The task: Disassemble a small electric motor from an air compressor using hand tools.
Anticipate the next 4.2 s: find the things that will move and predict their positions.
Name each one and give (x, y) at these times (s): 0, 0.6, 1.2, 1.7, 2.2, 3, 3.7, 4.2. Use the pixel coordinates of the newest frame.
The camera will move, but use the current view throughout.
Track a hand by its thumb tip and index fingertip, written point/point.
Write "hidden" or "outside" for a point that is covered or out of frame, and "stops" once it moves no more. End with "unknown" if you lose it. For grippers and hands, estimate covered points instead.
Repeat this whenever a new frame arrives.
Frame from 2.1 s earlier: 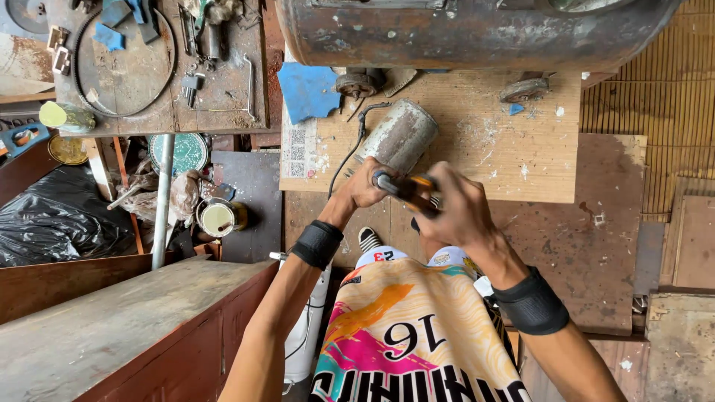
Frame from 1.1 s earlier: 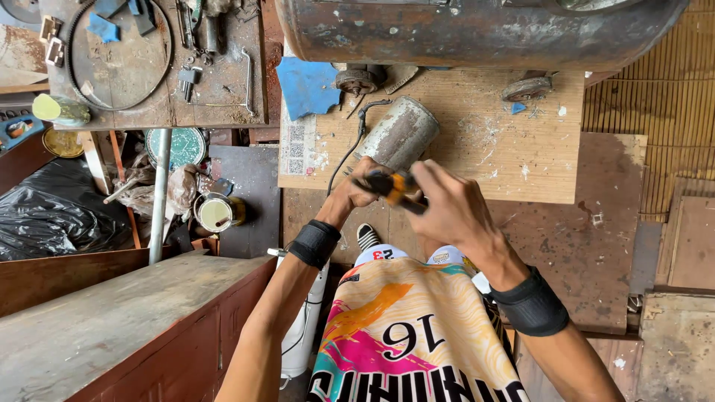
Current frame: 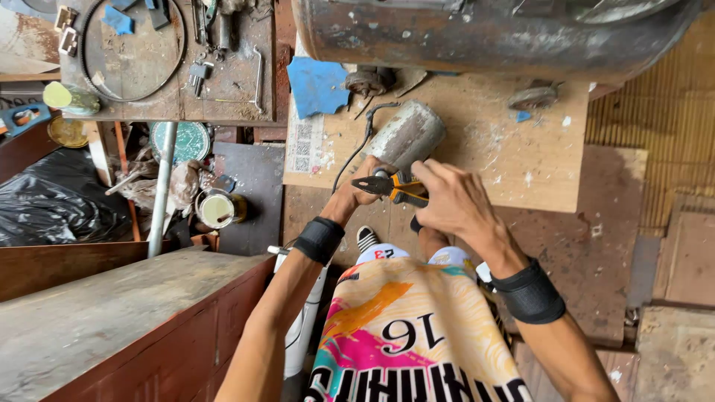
small grey electric motor with pulley and cord: (406, 136) (406, 136) (406, 136) (374, 151) (351, 146) (341, 146) (345, 145) (350, 144)
orange and black pliers: (397, 188) (480, 143) (470, 139) (457, 145) stops
blue-handled screwdriver: (380, 178) (352, 198) (424, 218) (434, 197) (426, 186) (411, 213) (406, 212) (388, 207)
left hand: (388, 188)/(395, 181) (379, 189)/(364, 199) (434, 220)/(427, 214) (432, 208)/(425, 193) (429, 195)/(427, 177) (418, 222)/(415, 205) (411, 219)/(406, 208) (393, 215)/(390, 202)
right hand: (415, 202)/(415, 170) (472, 167)/(499, 153) (464, 165)/(488, 141) (407, 122)/(412, 109) (399, 118)/(402, 105) (392, 122)/(395, 108) (394, 116)/(403, 112) (399, 114)/(408, 112)

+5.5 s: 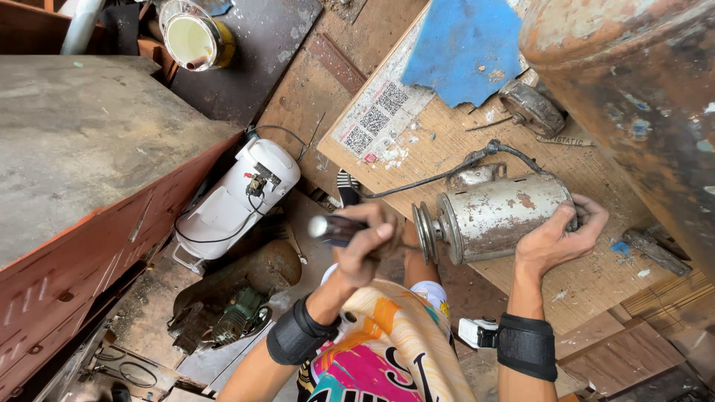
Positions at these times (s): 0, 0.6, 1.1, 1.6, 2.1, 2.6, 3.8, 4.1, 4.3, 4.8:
small grey electric motor with pulley and cord: (503, 218) (501, 216) (503, 219) (508, 215) (509, 218) (522, 223) (517, 223) (510, 223) stops
blue-handled screwdriver: (346, 230) (390, 178) (414, 216) (420, 236) (448, 329) (460, 315) (438, 323) (407, 345) (389, 313) (407, 335)
left hand: (378, 233)/(369, 249) (409, 180)/(392, 194) (426, 222)/(418, 212) (440, 240)/(441, 221) (499, 317)/(467, 316) (503, 315)/(473, 306) (484, 323)/(451, 309) (456, 337)/(428, 329) (430, 305)/(405, 307) (430, 363)/(418, 324)
right hand: (566, 206)/(572, 202) (568, 203)/(572, 199) (573, 204)/(577, 199) (575, 202)/(580, 200) (579, 198)/(585, 199) (587, 203)/(597, 204) (583, 201)/(590, 204) (579, 202)/(585, 204) (574, 198)/(577, 194) (543, 246)/(568, 228)

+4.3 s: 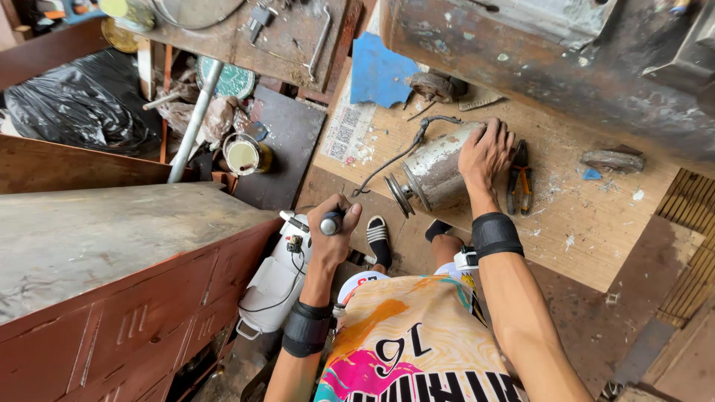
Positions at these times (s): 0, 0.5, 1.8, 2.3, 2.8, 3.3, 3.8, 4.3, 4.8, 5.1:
small grey electric motor with pulley and cord: (441, 169) (449, 170) (465, 177) (458, 181) (461, 178) (459, 179) (467, 175) (474, 178) (460, 177) (455, 171)
blue-handled screwdriver: (332, 221) (359, 239) (568, 208) (550, 189) (555, 177) (541, 180) (500, 189) (562, 203) (558, 190) (548, 189)
left hand: (359, 206)/(346, 218) (382, 261)/(371, 241) (438, 220)/(412, 160) (439, 224)/(413, 176) (429, 217)/(409, 188) (426, 220)/(413, 181) (423, 226)/(400, 176) (454, 180)/(435, 149) (472, 166)/(453, 143) (434, 214)/(412, 162)
right hand: (480, 126)/(486, 125) (486, 176)/(502, 156) (583, 233)/(588, 218) (566, 212)/(574, 205) (566, 202)/(574, 198) (564, 209)/(567, 202) (514, 211)/(519, 207) (569, 231)/(574, 226) (573, 209)/(581, 204) (515, 156)/(508, 157)

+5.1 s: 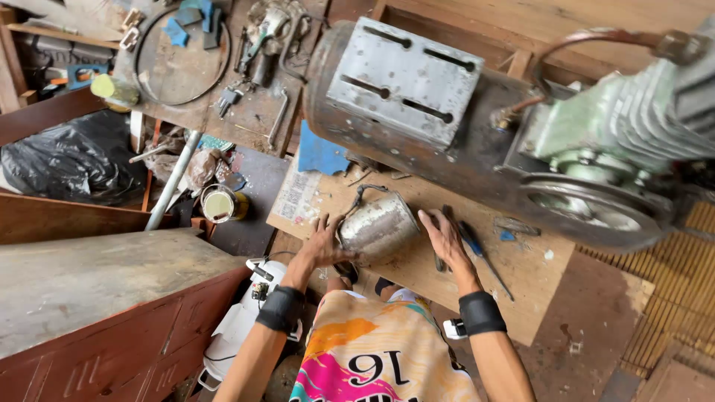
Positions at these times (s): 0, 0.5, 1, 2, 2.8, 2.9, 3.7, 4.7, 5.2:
small grey electric motor with pulley and cord: (378, 227) (377, 225) (365, 227) (363, 222) (360, 230) (361, 231) (364, 227) (365, 223) (365, 220)
left hand: (359, 265)/(343, 217) (347, 266)/(331, 227) (335, 255)/(331, 222) (316, 234)/(313, 219) (366, 265)/(333, 209) (367, 265)/(333, 210) (370, 262)/(336, 210) (354, 234)/(342, 203) (350, 224)/(343, 198)
right hand: (423, 214)/(426, 214) (393, 200)/(397, 203) (370, 209)/(384, 186) (350, 257)/(357, 191) (373, 241)/(373, 202) (374, 240)/(374, 199) (362, 242)/(366, 214) (346, 254)/(363, 192) (350, 250)/(352, 191)

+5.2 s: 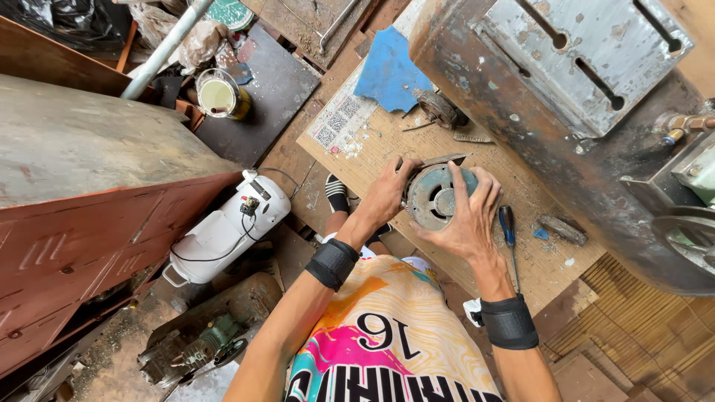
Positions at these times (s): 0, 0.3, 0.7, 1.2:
small grey electric motor with pulley and cord: (440, 198) (440, 198) (446, 211) (443, 213)
left hand: (414, 193)/(421, 163) (412, 195)/(423, 163) (416, 199)/(439, 170) (410, 182)/(439, 150)
right hand: (414, 226)/(451, 164) (411, 226)/(456, 165) (426, 220)/(483, 185) (487, 233)/(491, 221)

